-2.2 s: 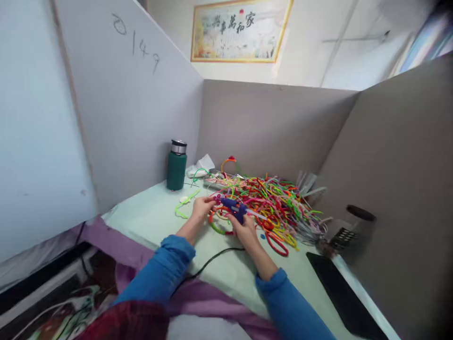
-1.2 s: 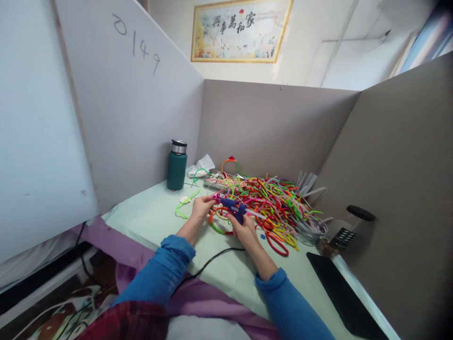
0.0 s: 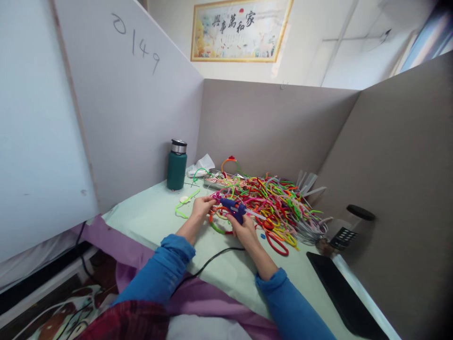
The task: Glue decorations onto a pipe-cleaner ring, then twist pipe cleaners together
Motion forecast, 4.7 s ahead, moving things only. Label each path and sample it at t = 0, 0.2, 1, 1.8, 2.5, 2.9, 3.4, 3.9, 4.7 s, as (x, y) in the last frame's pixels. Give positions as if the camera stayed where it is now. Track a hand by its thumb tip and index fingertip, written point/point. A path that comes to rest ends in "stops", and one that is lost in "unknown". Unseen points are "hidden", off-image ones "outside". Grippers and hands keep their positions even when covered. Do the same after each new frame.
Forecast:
right hand: (228, 214)/(230, 223) (228, 214)/(230, 223) (229, 214)/(228, 215) stops

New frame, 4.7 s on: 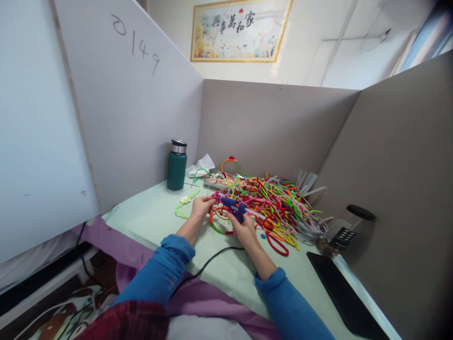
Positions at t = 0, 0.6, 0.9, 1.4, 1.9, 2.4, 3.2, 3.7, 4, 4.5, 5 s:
blue hot glue gun: (234, 207) (234, 206) (234, 206) (234, 206) (234, 206) (232, 206) (163, 203) (173, 210) stops
magenta flower decoration: (216, 197) (216, 197) (216, 197) (216, 197) (216, 198) (216, 197) (152, 176) (188, 182) (209, 187) (224, 197) (226, 200)
multicolored pipe-cleaner ring: (222, 221) (222, 221) (222, 221) (222, 221) (222, 221) (222, 221) (222, 221) (230, 222) (227, 204) (233, 201) (232, 206)
left hand: (217, 201)/(217, 201) (218, 202)/(218, 201) (217, 201)/(217, 201) (218, 202)/(218, 201) (218, 201)/(218, 201) (216, 201)/(217, 201) (154, 180)/(154, 178) (189, 186)/(188, 185) (210, 190)/(210, 190) (223, 200)/(225, 197) (224, 202)/(230, 197)
right hand: (230, 213)/(230, 214) (230, 213)/(229, 214) (230, 213)/(229, 214) (229, 214)/(229, 214) (230, 213)/(229, 214) (228, 214)/(228, 215) (177, 213)/(178, 209) (204, 213)/(209, 211) (220, 212)/(221, 212) (228, 208)/(229, 210) (229, 208)/(228, 210)

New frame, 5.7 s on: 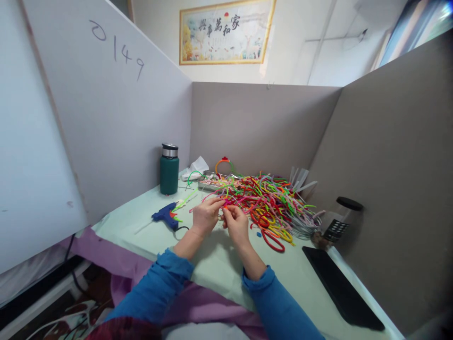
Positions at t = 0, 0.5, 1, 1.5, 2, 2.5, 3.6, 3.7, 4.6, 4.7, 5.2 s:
magenta flower decoration: (224, 201) (221, 202) (218, 203) (219, 202) (218, 203) (218, 203) (220, 203) (219, 202) (201, 192) stops
multicolored pipe-cleaner ring: (226, 208) (222, 207) (216, 204) (218, 203) (218, 203) (218, 204) (219, 205) (219, 205) (215, 200) stops
left hand: (219, 205)/(227, 202) (216, 198)/(222, 206) (216, 202)/(217, 206) (219, 205)/(220, 208) (216, 201)/(217, 202) (216, 203)/(213, 207) (220, 205)/(218, 210) (221, 206)/(220, 209) (202, 194)/(202, 197) stops
right hand: (224, 207)/(225, 210) (223, 211)/(223, 211) (216, 216)/(215, 219) (217, 215)/(216, 220) (215, 216)/(215, 221) (215, 215)/(213, 222) (214, 216)/(212, 219) (216, 214)/(214, 218) (234, 206)/(233, 207) (227, 209)/(225, 217) (213, 218)/(211, 220)

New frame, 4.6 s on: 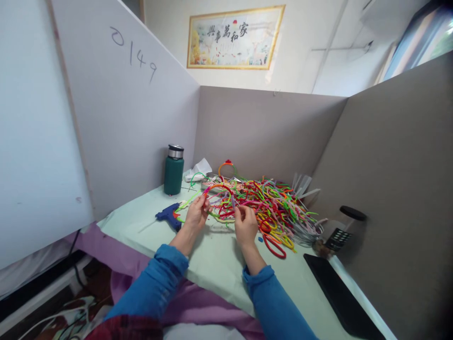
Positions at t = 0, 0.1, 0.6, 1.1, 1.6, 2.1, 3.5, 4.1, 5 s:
magenta flower decoration: (206, 194) (206, 194) (206, 192) (214, 195) (210, 199) (210, 201) (224, 197) (226, 202) (220, 198)
multicolored pipe-cleaner ring: (220, 203) (220, 203) (222, 200) (228, 207) (221, 214) (220, 218) (225, 210) stops
left hand: (207, 196)/(206, 199) (206, 196)/(205, 199) (208, 195)/(206, 200) (213, 199)/(211, 203) (212, 197)/(211, 200) (213, 203)/(211, 199) (218, 201)/(219, 197) (220, 205)/(219, 209) (214, 198)/(216, 202)
right hand: (237, 209)/(237, 210) (230, 212)/(228, 220) (216, 220)/(214, 222) (247, 209)/(245, 211) (236, 210)/(233, 214) (235, 212)/(234, 219) (238, 209)/(236, 209) (237, 211)/(238, 201) (232, 213)/(231, 212)

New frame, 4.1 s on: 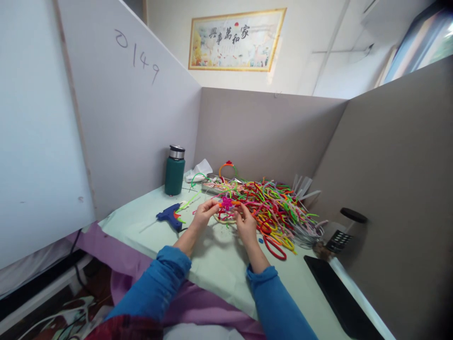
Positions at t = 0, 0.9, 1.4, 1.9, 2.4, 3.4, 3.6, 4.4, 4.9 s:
magenta flower decoration: (226, 203) (220, 198) (218, 198) (221, 200) (223, 200) (215, 196) (217, 198) (219, 199) (224, 201)
small blue decoration: (260, 241) (260, 241) (260, 241) (260, 241) (260, 241) hidden hidden (234, 217) (224, 207)
left hand: (220, 206)/(220, 209) (214, 199)/(216, 202) (214, 200)/(214, 202) (216, 203)/(217, 204) (218, 203)/(218, 205) (211, 200)/(211, 203) (213, 201)/(213, 203) (215, 202)/(214, 207) (223, 208)/(220, 209)
right hand: (237, 212)/(238, 202) (232, 214)/(231, 213) (236, 213)/(234, 217) (237, 213)/(233, 212) (237, 213)/(234, 214) (264, 242)/(260, 239) (261, 235)/(259, 235) (236, 218)/(236, 217) (224, 210)/(224, 213)

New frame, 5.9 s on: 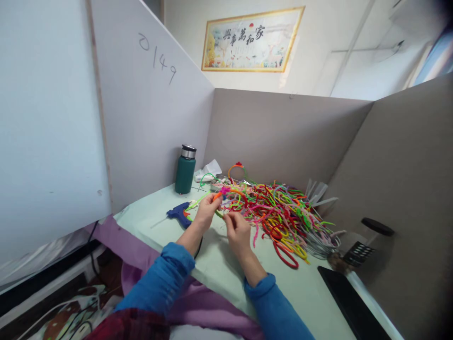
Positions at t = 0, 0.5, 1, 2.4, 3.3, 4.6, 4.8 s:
blue hot glue gun: (179, 212) (177, 212) (227, 199) (255, 204) (243, 213) (235, 214) (235, 214)
magenta flower decoration: (225, 191) (179, 152) (184, 164) (219, 195) (215, 196) hidden hidden
multicolored pipe-cleaner ring: (227, 205) (187, 169) (191, 178) (220, 209) (219, 212) stops
small blue decoration: (224, 197) (180, 161) (186, 171) (217, 200) (214, 200) (218, 203) (218, 203)
left hand: (223, 196)/(221, 201) (179, 159)/(176, 163) (184, 170)/(182, 173) (216, 201)/(214, 202) (216, 201)/(212, 203) (218, 202)/(216, 205) (218, 202)/(215, 205)
right hand: (227, 216)/(224, 217) (185, 224)/(186, 217) (220, 213)/(220, 209) (243, 209)/(242, 217) (235, 219)/(233, 225) (228, 222)/(227, 230) (228, 222)/(228, 231)

